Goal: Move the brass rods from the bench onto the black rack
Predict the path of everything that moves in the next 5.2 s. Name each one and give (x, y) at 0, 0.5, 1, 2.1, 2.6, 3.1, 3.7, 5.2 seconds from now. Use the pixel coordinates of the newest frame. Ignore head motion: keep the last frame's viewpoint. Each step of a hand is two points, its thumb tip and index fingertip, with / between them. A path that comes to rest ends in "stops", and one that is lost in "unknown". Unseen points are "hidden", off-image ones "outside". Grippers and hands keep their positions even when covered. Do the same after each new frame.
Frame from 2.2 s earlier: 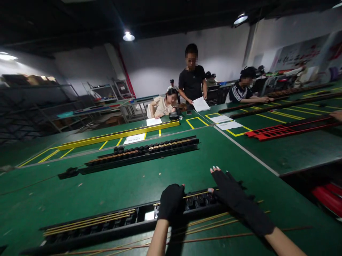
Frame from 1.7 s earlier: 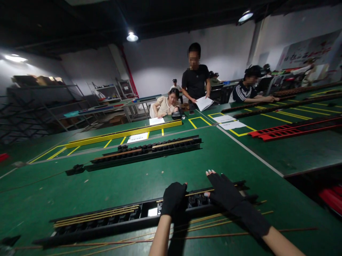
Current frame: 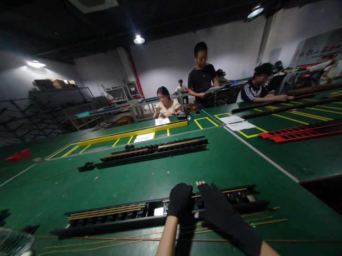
left hand: (190, 194)/(191, 188) (177, 193)/(180, 184) (179, 192)/(175, 182) (196, 194)/(187, 184) (202, 194)/(192, 185) (212, 199)/(201, 186) (208, 198)/(197, 185) (199, 197)/(198, 185)
right hand: (197, 212)/(196, 187) (204, 212)/(198, 191) (202, 211)/(197, 190) (206, 198)/(198, 191) (206, 197)/(197, 192) unknown

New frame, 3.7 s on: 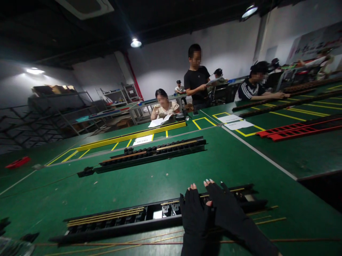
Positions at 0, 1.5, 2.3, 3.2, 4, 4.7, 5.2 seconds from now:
left hand: (206, 200)/(195, 187) (197, 199)/(196, 187) (197, 199)/(195, 187) (197, 199)/(195, 187) (197, 199)/(196, 187) (201, 197)/(195, 187) (197, 198)/(189, 187)
right hand: (213, 203)/(204, 186) (227, 198)/(231, 179) (221, 200)/(223, 180) (210, 204)/(210, 184) (211, 200)/(203, 186) unknown

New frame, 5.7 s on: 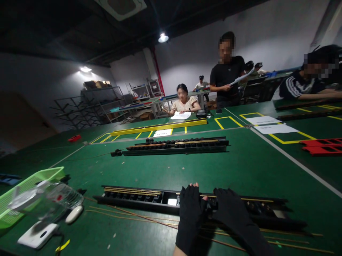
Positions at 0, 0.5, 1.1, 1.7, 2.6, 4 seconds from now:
left hand: (202, 199)/(198, 188) (196, 197)/(193, 185) (188, 194)/(188, 186) (197, 195)/(194, 186) (206, 194)/(200, 184) (222, 201)/(215, 188)
right hand: (216, 208)/(214, 193) (215, 212)/(215, 193) (215, 213)/(215, 192) (214, 213)/(215, 193) (219, 202)/(214, 194) (224, 202)/(214, 195)

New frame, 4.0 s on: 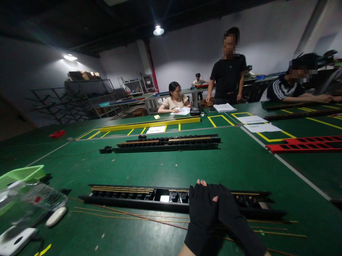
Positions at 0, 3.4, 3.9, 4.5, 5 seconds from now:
short brass rod: (252, 231) (252, 231) (245, 235) (233, 240) (213, 206)
left hand: (214, 196)/(207, 183) (200, 242)/(195, 226) (197, 239)/(193, 224) (204, 244)/(198, 220) (203, 206)/(198, 188)
right hand: (215, 197)/(205, 190) (320, 251)/(308, 243) unknown

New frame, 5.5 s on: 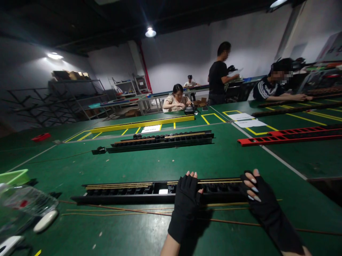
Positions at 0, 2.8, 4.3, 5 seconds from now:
left hand: (197, 188)/(196, 175) (194, 176)/(190, 174) (203, 174)/(201, 177) (201, 174)/(200, 176)
right hand: (252, 180)/(253, 173) (204, 164)/(205, 167) (198, 194)/(202, 173) (209, 189)/(208, 173)

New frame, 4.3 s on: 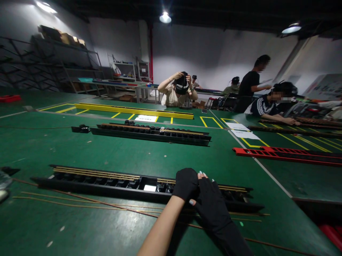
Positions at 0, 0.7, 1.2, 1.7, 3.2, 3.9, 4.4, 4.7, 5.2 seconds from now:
right hand: (189, 198)/(199, 176) (202, 194)/(203, 176) (210, 192)/(211, 176) (218, 193)/(221, 178) (235, 195)/(236, 180) (222, 196)/(226, 179) (214, 197)/(220, 179) (210, 198)/(214, 179) (204, 198)/(208, 179)

